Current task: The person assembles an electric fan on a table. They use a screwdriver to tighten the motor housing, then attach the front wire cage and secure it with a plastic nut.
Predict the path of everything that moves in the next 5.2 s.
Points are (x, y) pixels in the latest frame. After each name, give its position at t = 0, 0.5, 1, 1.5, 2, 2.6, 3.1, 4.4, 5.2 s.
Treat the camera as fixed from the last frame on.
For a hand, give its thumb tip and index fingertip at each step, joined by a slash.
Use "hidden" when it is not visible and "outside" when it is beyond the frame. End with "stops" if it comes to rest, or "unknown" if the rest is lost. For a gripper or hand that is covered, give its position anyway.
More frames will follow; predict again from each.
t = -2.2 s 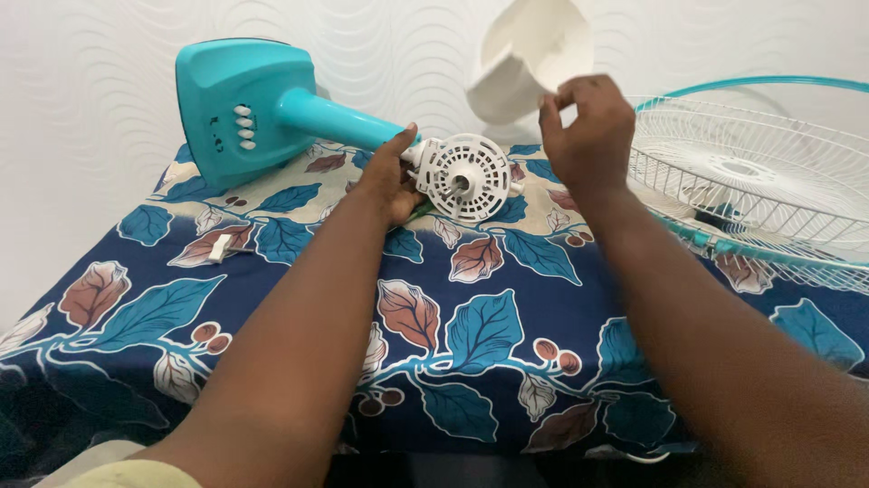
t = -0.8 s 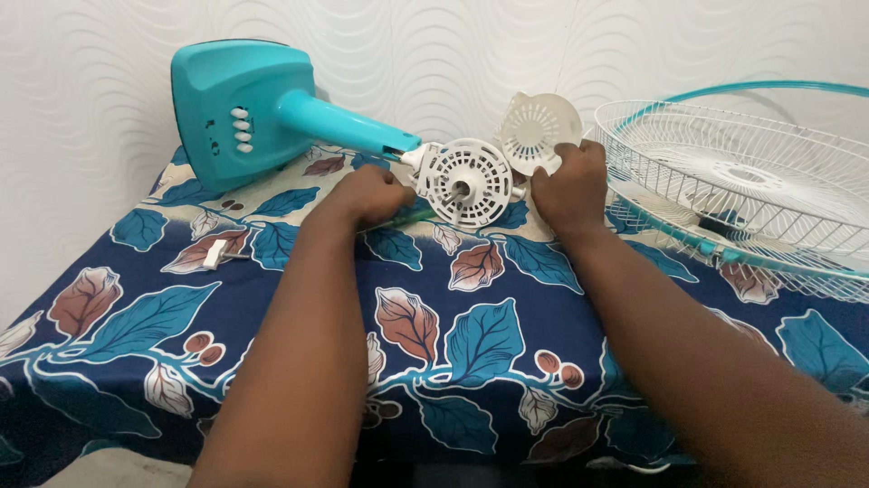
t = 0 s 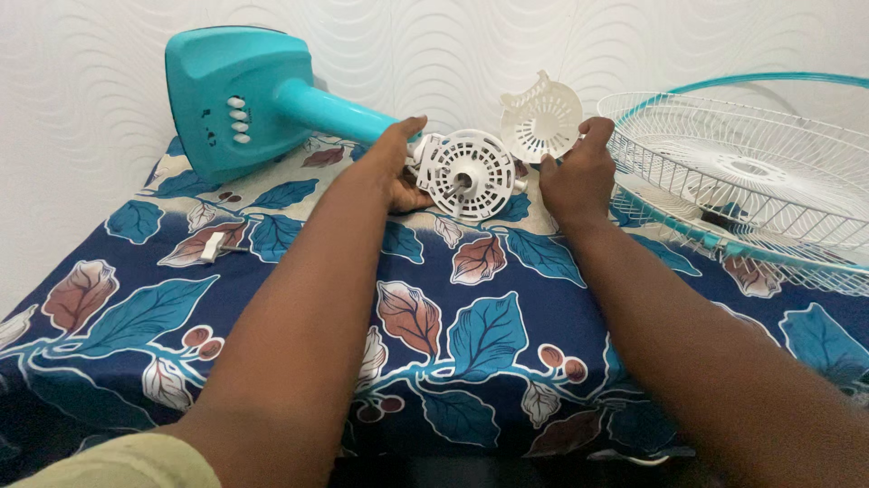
teal fan body with motor: (323, 111) (323, 108) (309, 94) (308, 93) (321, 96) (312, 95) (311, 90) (309, 76) (309, 73)
white plastic motor cover: (542, 119) (547, 116) (549, 117) (547, 121) (526, 129) (514, 123) (514, 124) (542, 111) (531, 104)
green-handled screwdriver: (360, 200) (339, 206) stops
left hand: (427, 120)/(442, 146) (427, 132)/(449, 145) (410, 102)/(434, 113) (411, 100)/(432, 111) (417, 108)/(440, 121) (412, 112)/(432, 129) (414, 108)/(431, 129) (431, 98)/(453, 121) (431, 98)/(453, 122)
right hand: (547, 159)/(584, 124) (559, 153)/(595, 113) (568, 147)/(585, 116) (561, 150)/(584, 128) (540, 159)/(555, 132) (529, 172)/(546, 132) (548, 119)/(534, 140) (568, 101)/(535, 121) (554, 104)/(513, 124)

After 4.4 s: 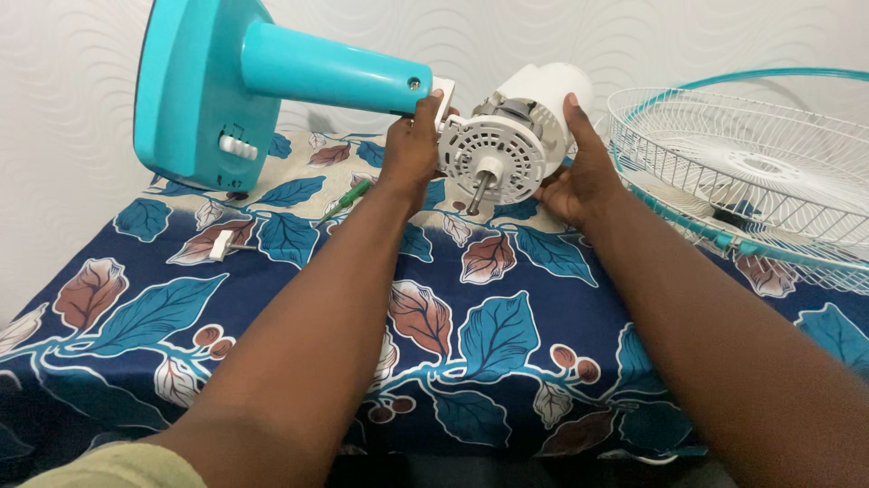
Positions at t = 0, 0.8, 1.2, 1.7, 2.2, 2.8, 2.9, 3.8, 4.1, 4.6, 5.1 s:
white plastic motor cover: (547, 106) (536, 98) (533, 103) (534, 103) (530, 106) (526, 107) (525, 107) (531, 111) (535, 110) (537, 108) (549, 103)
left hand: (436, 93)/(457, 116) (435, 92)/(458, 117) (432, 93)/(443, 124) (440, 96)/(456, 123) (445, 103)/(461, 125) (447, 100)/(461, 119) (447, 99)/(462, 117) (513, 129)/(429, 146) (493, 127)/(431, 135) (470, 120)/(444, 129) (472, 122)/(454, 118)
right hand: (574, 96)/(541, 116) (561, 99)/(518, 119) (555, 105)/(524, 131) (551, 108)/(516, 129) (552, 115)/(503, 124) (551, 114)/(507, 130) (550, 115)/(505, 129) (541, 119)/(542, 127) (547, 116)/(527, 133) (551, 115)/(531, 128) (567, 111)/(527, 111)

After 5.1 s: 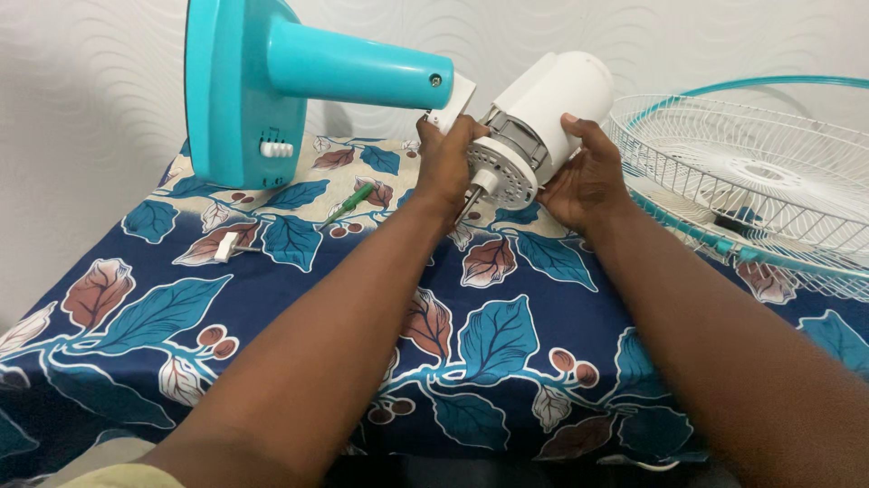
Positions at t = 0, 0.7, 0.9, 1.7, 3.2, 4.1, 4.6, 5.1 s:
white plastic motor cover: (555, 106) (556, 102) (554, 104) (541, 127) (544, 118) (547, 131) stops
left hand: (478, 124)/(460, 120) (475, 122)/(458, 111) (475, 124)/(459, 112) (476, 107)/(449, 114) (459, 95)/(452, 99) (463, 103)/(444, 109) (477, 111)/(444, 140) (474, 111)/(464, 125)
right hand: (574, 114)/(532, 113) (568, 103)/(585, 122) (569, 104)/(567, 118) (553, 124)/(531, 136) (566, 116)/(566, 110) (558, 139)/(588, 109) (561, 128)/(589, 109) (567, 121)/(591, 115)

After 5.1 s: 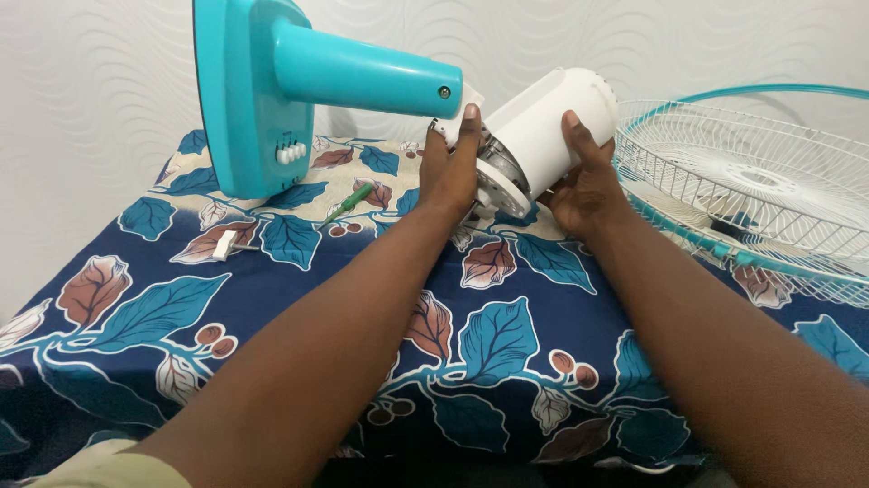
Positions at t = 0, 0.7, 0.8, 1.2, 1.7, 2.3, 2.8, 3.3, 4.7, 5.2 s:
teal fan body with motor: (342, 73) (329, 64) (327, 61) (325, 60) (314, 62) (312, 61) (323, 66) (326, 67) (335, 65) (343, 58)
white plastic motor cover: (550, 127) (544, 119) (542, 116) (535, 122) (527, 126) (528, 116) (529, 128) (529, 133) (516, 137) (524, 137)
left hand: (473, 109)/(463, 123) (461, 95)/(455, 113) (460, 93)/(455, 105) (455, 95)/(445, 113) (425, 87)/(440, 117) (420, 86)/(428, 93) (443, 87)/(427, 98) (445, 90)/(427, 101) (466, 122)/(443, 104) (468, 106)/(449, 99)
right hand: (565, 119)/(589, 114) (566, 113)/(560, 106) (565, 111)/(560, 104) (547, 122)/(560, 108) (530, 135)/(563, 103) (553, 112)/(564, 99) (540, 122)/(571, 114) (540, 126)/(565, 119) (536, 128)/(555, 116) (544, 114)/(535, 127)

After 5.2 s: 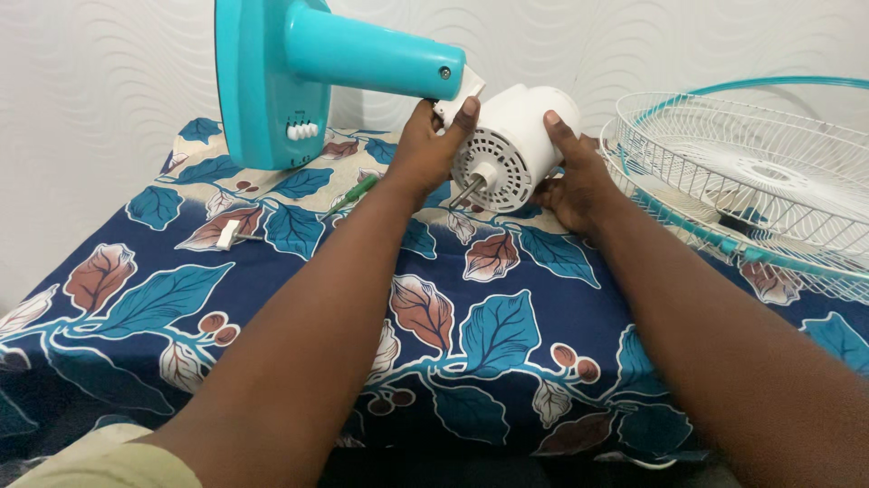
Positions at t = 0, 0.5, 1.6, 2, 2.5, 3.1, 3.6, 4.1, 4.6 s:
teal fan body with motor: (349, 53) (361, 50) (382, 55) (374, 50) stops
white plastic motor cover: (531, 134) (533, 138) (543, 140) (547, 121) stops
left hand: (475, 102)/(456, 95) (477, 101)/(431, 120) (534, 200)/(474, 86) (534, 174)/(466, 70) (537, 183)/(465, 72) (537, 183)/(461, 84) (536, 186)/(458, 85) (531, 186)/(460, 90) (535, 190)/(475, 87)
right hand: (552, 111)/(542, 124) (549, 118)/(553, 126) (569, 110)/(542, 136) (575, 107)/(554, 129) (565, 106)/(540, 117) (575, 105)/(537, 122) (564, 108)/(539, 128) (568, 106)/(534, 121) (563, 111)/(543, 128)

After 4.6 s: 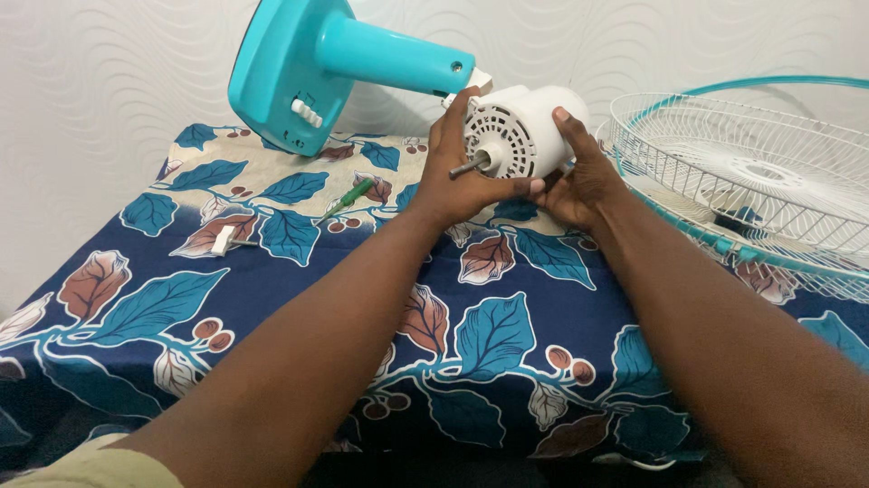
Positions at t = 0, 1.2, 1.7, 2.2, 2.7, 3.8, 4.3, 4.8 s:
teal fan body with motor: (373, 56) (376, 63) (382, 66) (377, 63) (376, 64) (375, 95) stops
white plastic motor cover: (549, 126) (542, 140) (548, 141) (548, 141) (550, 139) (551, 144) (546, 144) (544, 145)
left hand: (534, 191)/(474, 88) (519, 140)/(470, 87) (520, 149)/(462, 87) (525, 151)/(459, 82) (532, 143)/(464, 81) (489, 162)/(467, 101) (458, 111)/(477, 106) (464, 121)/(470, 105)

